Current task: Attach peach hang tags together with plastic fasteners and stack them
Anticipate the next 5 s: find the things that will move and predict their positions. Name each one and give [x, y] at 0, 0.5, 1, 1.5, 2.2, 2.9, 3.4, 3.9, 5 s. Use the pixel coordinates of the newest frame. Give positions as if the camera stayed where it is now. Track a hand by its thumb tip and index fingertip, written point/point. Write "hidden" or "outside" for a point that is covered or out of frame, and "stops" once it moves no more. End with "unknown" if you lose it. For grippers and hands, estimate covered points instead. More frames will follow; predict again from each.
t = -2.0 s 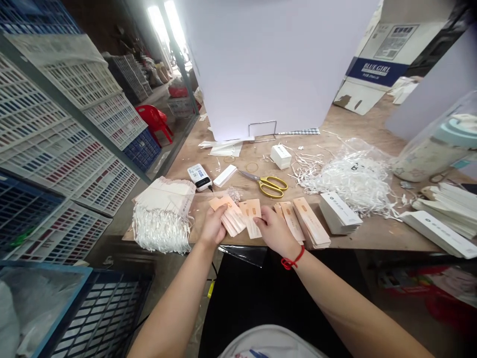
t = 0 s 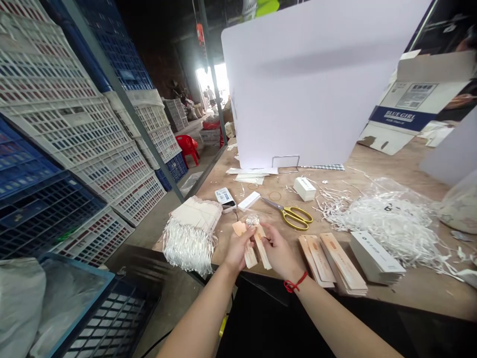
bunch of peach hang tags: [262, 248] [260, 240] [259, 237] [261, 237] [261, 244] [260, 240] [255, 242] [256, 240] [311, 256]
right hand: [262, 236]/[261, 223] [257, 246]/[260, 227] [260, 245]/[260, 229] [261, 243]/[261, 229] [267, 240]/[266, 229] [258, 243]/[258, 229] [256, 241]/[249, 233] [258, 245]/[254, 228] [311, 248]/[315, 245]

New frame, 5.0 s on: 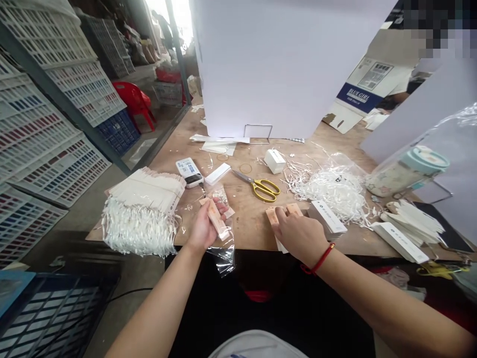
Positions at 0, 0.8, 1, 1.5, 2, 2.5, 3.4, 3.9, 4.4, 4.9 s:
left hand: [210, 200]/[218, 200] [226, 203]/[225, 204] [207, 201]/[211, 201] [212, 197]/[208, 197] [224, 203]/[222, 193] [224, 204]/[225, 198] [233, 209]/[233, 202] [228, 208]/[230, 206] [231, 211]/[230, 203] [229, 208]/[233, 205]
right hand: [277, 221]/[281, 217] [212, 266]/[215, 262] [222, 240]/[223, 237] [223, 222]/[221, 198] [216, 225]/[222, 203] [237, 204]/[236, 191] [220, 244]/[218, 197] [224, 242]/[221, 196] [225, 246]/[218, 202] [221, 244]/[221, 195]

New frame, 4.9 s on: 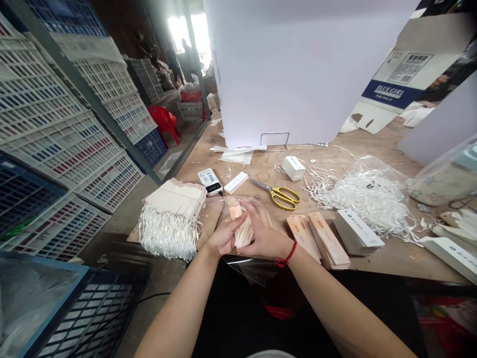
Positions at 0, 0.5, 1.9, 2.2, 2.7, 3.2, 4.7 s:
right hand: [241, 251]/[240, 202] [240, 233]/[243, 207] [254, 227]/[245, 210] [256, 225]/[243, 210] [253, 226]/[242, 212] [256, 226]/[242, 214] [259, 210]/[254, 205]

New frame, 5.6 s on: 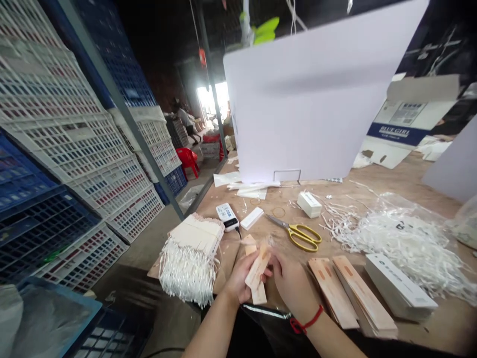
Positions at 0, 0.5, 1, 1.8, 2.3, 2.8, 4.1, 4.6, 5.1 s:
bunch of peach hang tags: [256, 273] [250, 261] [253, 268] [255, 267] [256, 266] [257, 267] hidden [258, 269] [259, 268]
bunch of peach hang tags: [258, 267] [257, 268] [256, 267] [260, 264] [261, 264] [261, 264] [267, 316] [334, 287] [334, 288]
right hand: [276, 260]/[265, 256] [264, 255]/[263, 245] unknown

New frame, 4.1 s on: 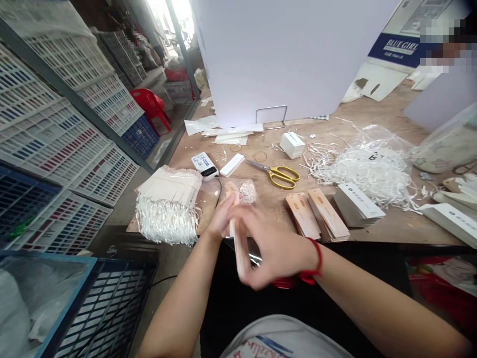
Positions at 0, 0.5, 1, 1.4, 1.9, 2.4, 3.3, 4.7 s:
bunch of peach hang tags: [241, 249] [303, 215] stops
right hand: [251, 270]/[229, 220] [314, 232]/[288, 203] [252, 291]/[236, 269] [239, 231]/[245, 213] [238, 236]/[239, 235] [240, 237]/[236, 237] [231, 227]/[233, 216] [234, 210]/[234, 195]

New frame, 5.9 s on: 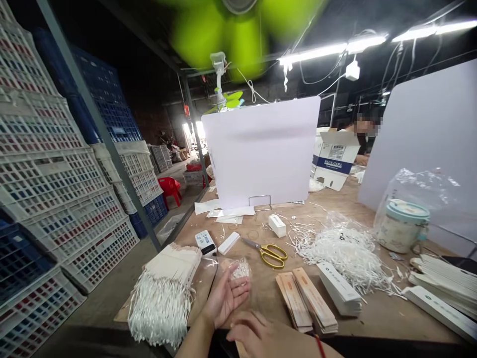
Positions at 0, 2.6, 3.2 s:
right hand: [246, 349]/[229, 332] [247, 310]/[240, 298] [242, 303]/[241, 280]

